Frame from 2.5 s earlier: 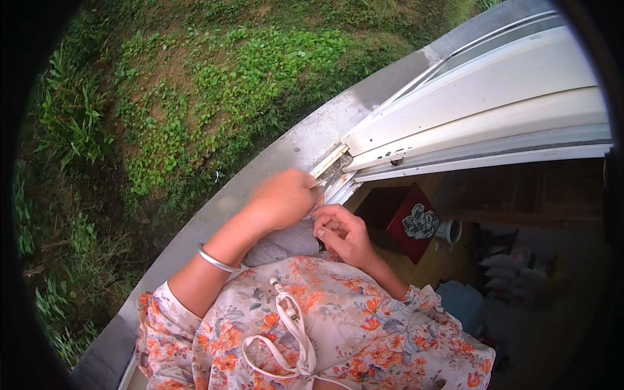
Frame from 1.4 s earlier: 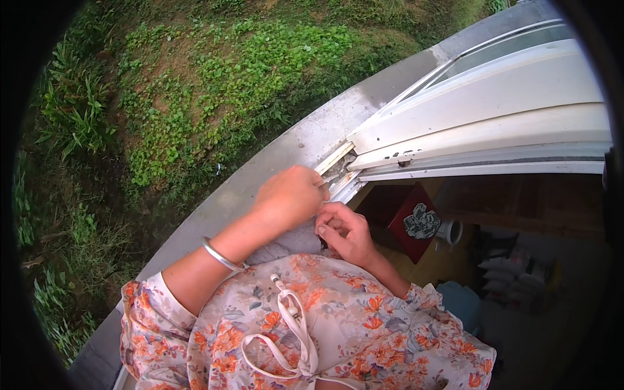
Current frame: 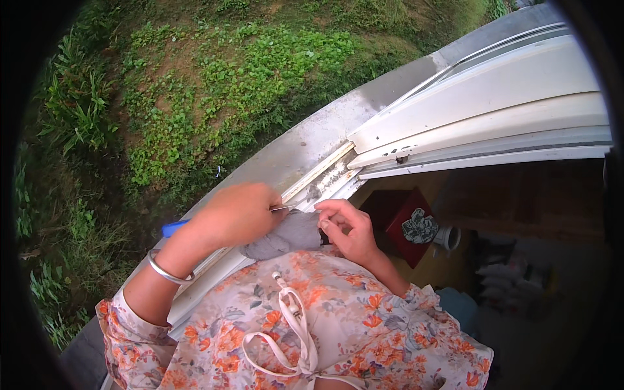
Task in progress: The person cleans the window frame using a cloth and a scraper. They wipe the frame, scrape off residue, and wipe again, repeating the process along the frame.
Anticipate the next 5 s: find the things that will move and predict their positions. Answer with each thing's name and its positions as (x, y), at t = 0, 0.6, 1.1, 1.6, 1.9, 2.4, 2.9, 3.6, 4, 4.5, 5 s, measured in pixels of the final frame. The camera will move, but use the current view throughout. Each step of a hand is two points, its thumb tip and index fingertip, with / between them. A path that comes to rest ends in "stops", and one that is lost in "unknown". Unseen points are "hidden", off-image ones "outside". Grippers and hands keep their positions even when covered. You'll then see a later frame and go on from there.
blue-handled scraper: (183, 227) (298, 201) (214, 216) (238, 218) (238, 216) (242, 211) stops
small thin screwdriver: (324, 236) (347, 175) hidden hidden hidden hidden hidden (368, 125) (358, 152) (358, 132) (357, 136)
left hand: (281, 215)/(267, 222) (307, 202)/(293, 210) (277, 201)/(273, 198) (288, 212)/(292, 203) (288, 208)/(291, 201) stops
right hand: (324, 224)/(320, 206) (343, 188)/(336, 181) (396, 138)/(396, 141) (368, 167)/(369, 168) (369, 178)/(369, 175) (379, 151)/(379, 150) (367, 154)/(362, 147) (354, 136)/(363, 137) (358, 156)/(360, 151) (350, 138)/(362, 134) (350, 139)/(361, 140)

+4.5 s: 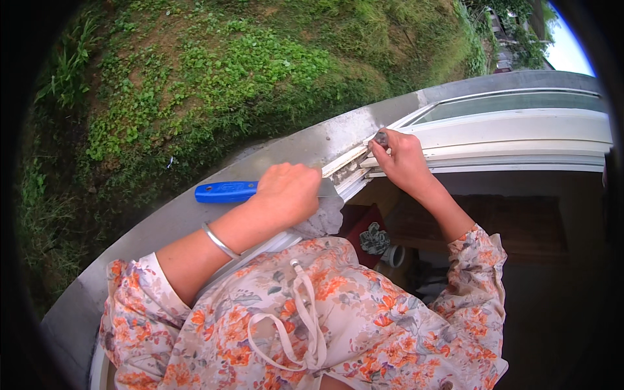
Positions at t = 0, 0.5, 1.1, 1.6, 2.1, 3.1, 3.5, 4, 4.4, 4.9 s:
small thin screwdriver: (379, 140) (375, 144) (379, 136) (380, 140) (376, 186) (371, 189) (374, 181) (384, 134) (374, 134) (364, 136)
right hand: (372, 144)/(381, 143) (369, 145)/(377, 148) (371, 140)/(379, 145) (374, 142)/(380, 146) (374, 187)/(374, 180) (372, 188)/(372, 184) (373, 177)/(373, 174) (378, 134)/(386, 138) (371, 137)/(378, 140) (359, 143)/(364, 145)

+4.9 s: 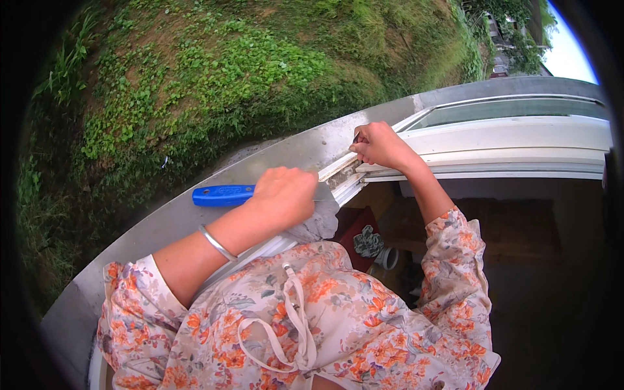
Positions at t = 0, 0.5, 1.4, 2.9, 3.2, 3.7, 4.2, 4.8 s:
small thin screwdriver: (357, 139) (358, 144) (354, 147) (373, 174) (373, 174) (376, 169) (378, 180) (359, 149)
right hand: (352, 146)/(357, 148) (354, 148)/(359, 148) (351, 149)/(357, 151) (365, 172)/(369, 169) (366, 170)/(369, 169) (364, 172)/(368, 170) (366, 176)/(370, 175) (357, 155)/(362, 152)

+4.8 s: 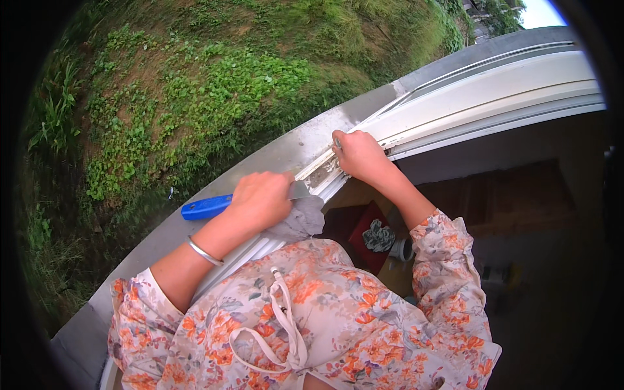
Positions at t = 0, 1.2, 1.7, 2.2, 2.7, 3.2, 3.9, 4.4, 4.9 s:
blue-handled scraper: (225, 205) (230, 206) (229, 206) (227, 205) (222, 206) (208, 202) (209, 201) (203, 204) (203, 206)
small thin screwdriver: (337, 144) (344, 160) (345, 170) (346, 180) (347, 190) (353, 178) (352, 198) (359, 199) (348, 182)
left hand: (283, 198)/(281, 196) (286, 200)/(284, 198) (284, 200)/(284, 197) (284, 199)/(283, 197) (286, 200)/(279, 196) (283, 195)/(271, 188) (260, 190)/(264, 176) (247, 186)/(246, 175) (251, 189)/(250, 175)
right hand: (336, 150)/(340, 146) (346, 157)/(342, 154) (342, 173)/(337, 170) (353, 179)/(343, 174) (345, 186)/(346, 185) (345, 176)/(350, 174) (346, 193)/(352, 194) (352, 197)/(359, 197) (340, 176)/(345, 177)

